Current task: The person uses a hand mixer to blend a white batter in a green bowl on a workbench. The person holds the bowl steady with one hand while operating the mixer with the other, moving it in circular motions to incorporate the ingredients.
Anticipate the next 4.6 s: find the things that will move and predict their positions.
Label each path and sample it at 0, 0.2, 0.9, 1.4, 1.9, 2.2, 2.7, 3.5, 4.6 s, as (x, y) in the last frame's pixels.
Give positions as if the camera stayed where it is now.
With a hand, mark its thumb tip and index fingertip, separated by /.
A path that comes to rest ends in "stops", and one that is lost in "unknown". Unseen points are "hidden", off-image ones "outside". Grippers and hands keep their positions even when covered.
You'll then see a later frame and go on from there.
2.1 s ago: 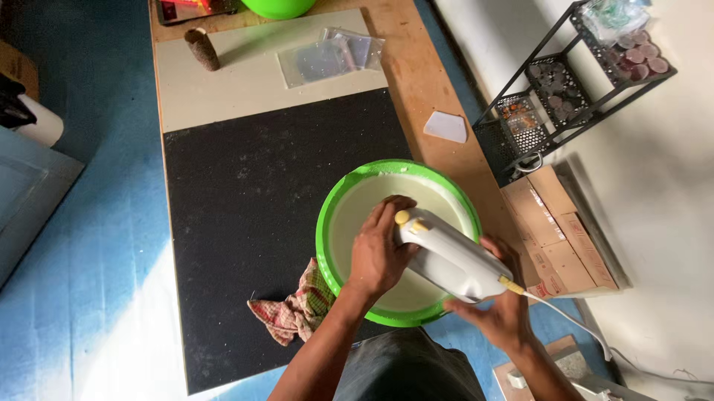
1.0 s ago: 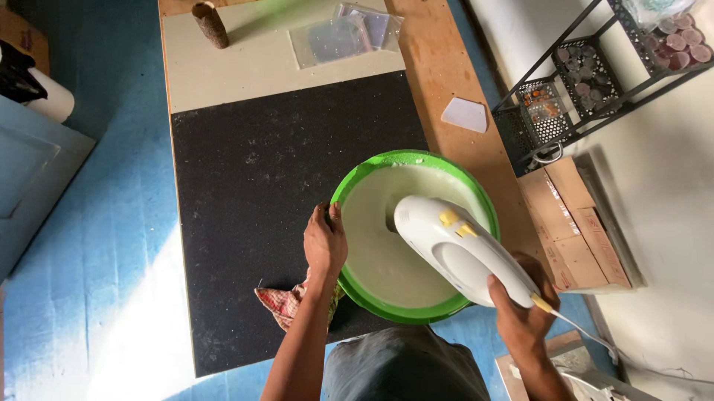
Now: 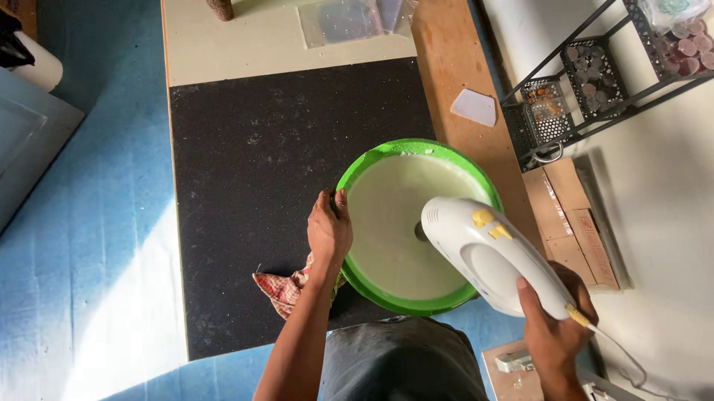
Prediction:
white electric hand mixer: (493, 256) (473, 231) (423, 228) (436, 265) (481, 290) (506, 295) (523, 251) (474, 277) (457, 257)
right hand: (525, 280)/(540, 272) (502, 252)/(520, 245) (449, 247)/(467, 235) (472, 284)/(483, 266) (518, 313)/(526, 303) (544, 317)/(552, 301) (560, 273)/(579, 261) (511, 298)/(522, 280) (495, 275)/(504, 265)

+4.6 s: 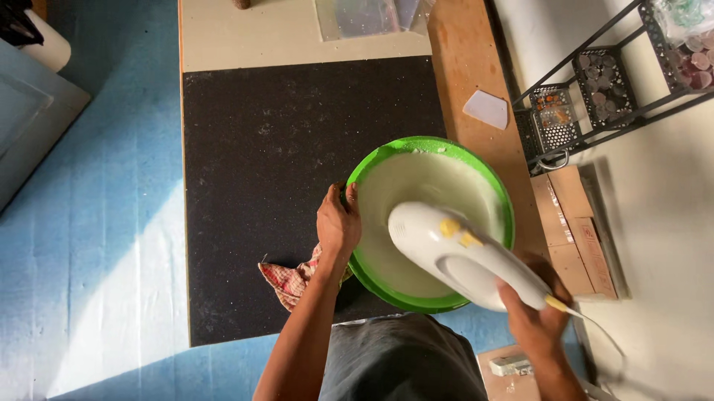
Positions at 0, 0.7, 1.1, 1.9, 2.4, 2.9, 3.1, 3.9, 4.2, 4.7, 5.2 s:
white electric hand mixer: (466, 256) (517, 275) (484, 267) (529, 262) (526, 273) (511, 282) (505, 242) (482, 264) (509, 236) (520, 241) (532, 248)
right hand: (503, 276)/(513, 266) (557, 296)/(575, 275) (518, 291)/(551, 260) (561, 283)/(591, 262) (559, 299)/(587, 273) (545, 308)/(567, 281) (535, 267)/(563, 247) (513, 282)/(524, 263) (536, 259)/(564, 235) (549, 263)/(579, 240) (561, 266)/(591, 240)

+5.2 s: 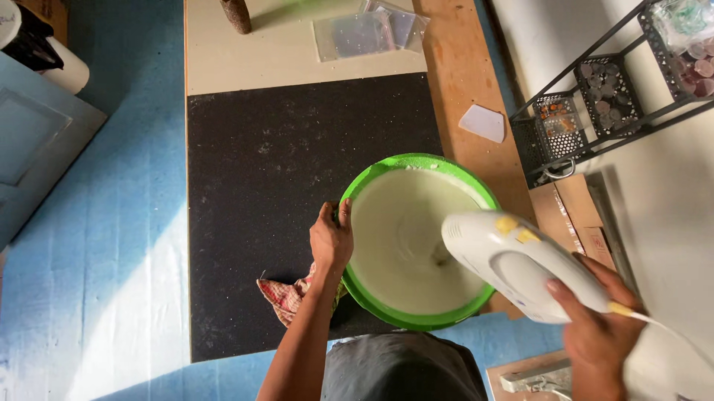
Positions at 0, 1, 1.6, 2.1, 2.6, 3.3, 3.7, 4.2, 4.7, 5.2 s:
white electric hand mixer: (521, 264) (524, 276) (508, 250) (509, 249) (505, 253) (451, 264) (473, 240) stops
right hand: (550, 282)/(580, 256) (554, 288)/(582, 262) (538, 265)/(563, 244) (536, 266)/(564, 246) (533, 268)/(556, 249) (482, 281)/(493, 263) (501, 262)/(517, 240) (504, 258)/(521, 243) (505, 259)/(524, 243) (505, 259)/(523, 251)

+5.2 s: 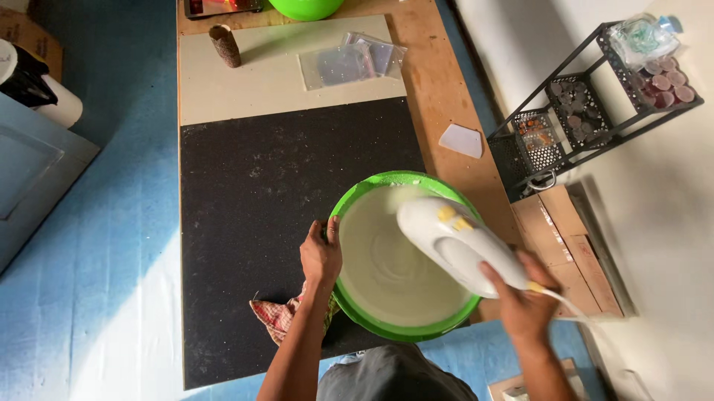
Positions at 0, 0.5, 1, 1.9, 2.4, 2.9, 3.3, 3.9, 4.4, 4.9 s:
white electric hand mixer: (460, 246) (462, 248) (468, 242) (461, 247) (424, 243) (424, 249) (421, 253) (479, 286) (497, 276) (493, 262)
right hand: (485, 265)/(502, 256) (487, 265)/(504, 249) (492, 257)/(510, 241) (487, 252)/(504, 235) (450, 259)/(462, 243) (452, 254)/(465, 242) (447, 270)/(463, 260) (511, 296)/(527, 275) (525, 284)/(544, 271) (521, 281)/(540, 263)

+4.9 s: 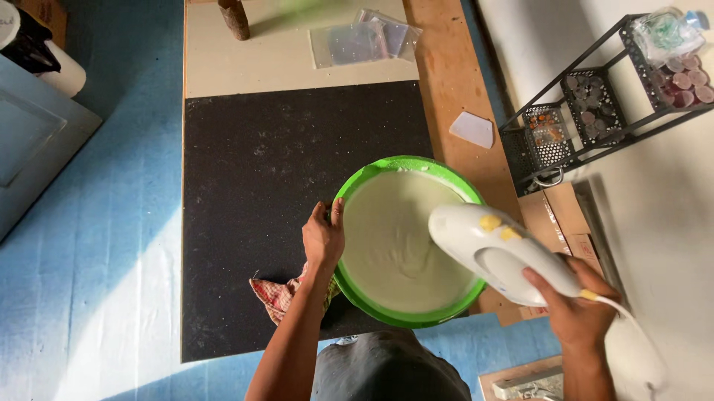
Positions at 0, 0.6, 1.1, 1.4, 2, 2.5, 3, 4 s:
white electric hand mixer: (501, 253) (523, 280) (506, 265) (487, 244) (480, 236) (439, 231) (432, 224) (442, 284)
left hand: (340, 200)/(339, 208) (340, 202)/(339, 209) (340, 200)/(339, 209) (340, 200)/(339, 209) (340, 200)/(338, 211) (339, 199)/(337, 214) (341, 201)/(334, 220) (336, 210)/(333, 233)
right hand: (529, 273)/(550, 256) (553, 288)/(575, 272) (533, 281)/(551, 270) (514, 261)/(530, 251) (509, 240)/(538, 226) (466, 241)/(480, 234) (458, 234)/(474, 226) (471, 302)/(482, 292)

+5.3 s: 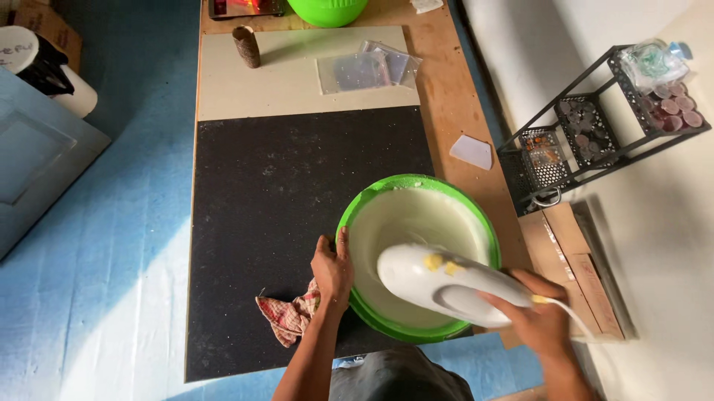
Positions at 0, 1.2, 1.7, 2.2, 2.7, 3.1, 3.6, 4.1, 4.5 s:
white electric hand mixer: (452, 285) (442, 234) (526, 290) (436, 286) (440, 246) (501, 270) (452, 295) (437, 253) (508, 300)
right hand: (482, 292)/(489, 281) (469, 246)/(482, 238) (554, 306)/(575, 282) (462, 304)/(476, 276) (464, 262)/(477, 253) (528, 272)/(551, 258) (480, 315)/(493, 293) (457, 279)/(481, 245) (535, 308)/(553, 274)

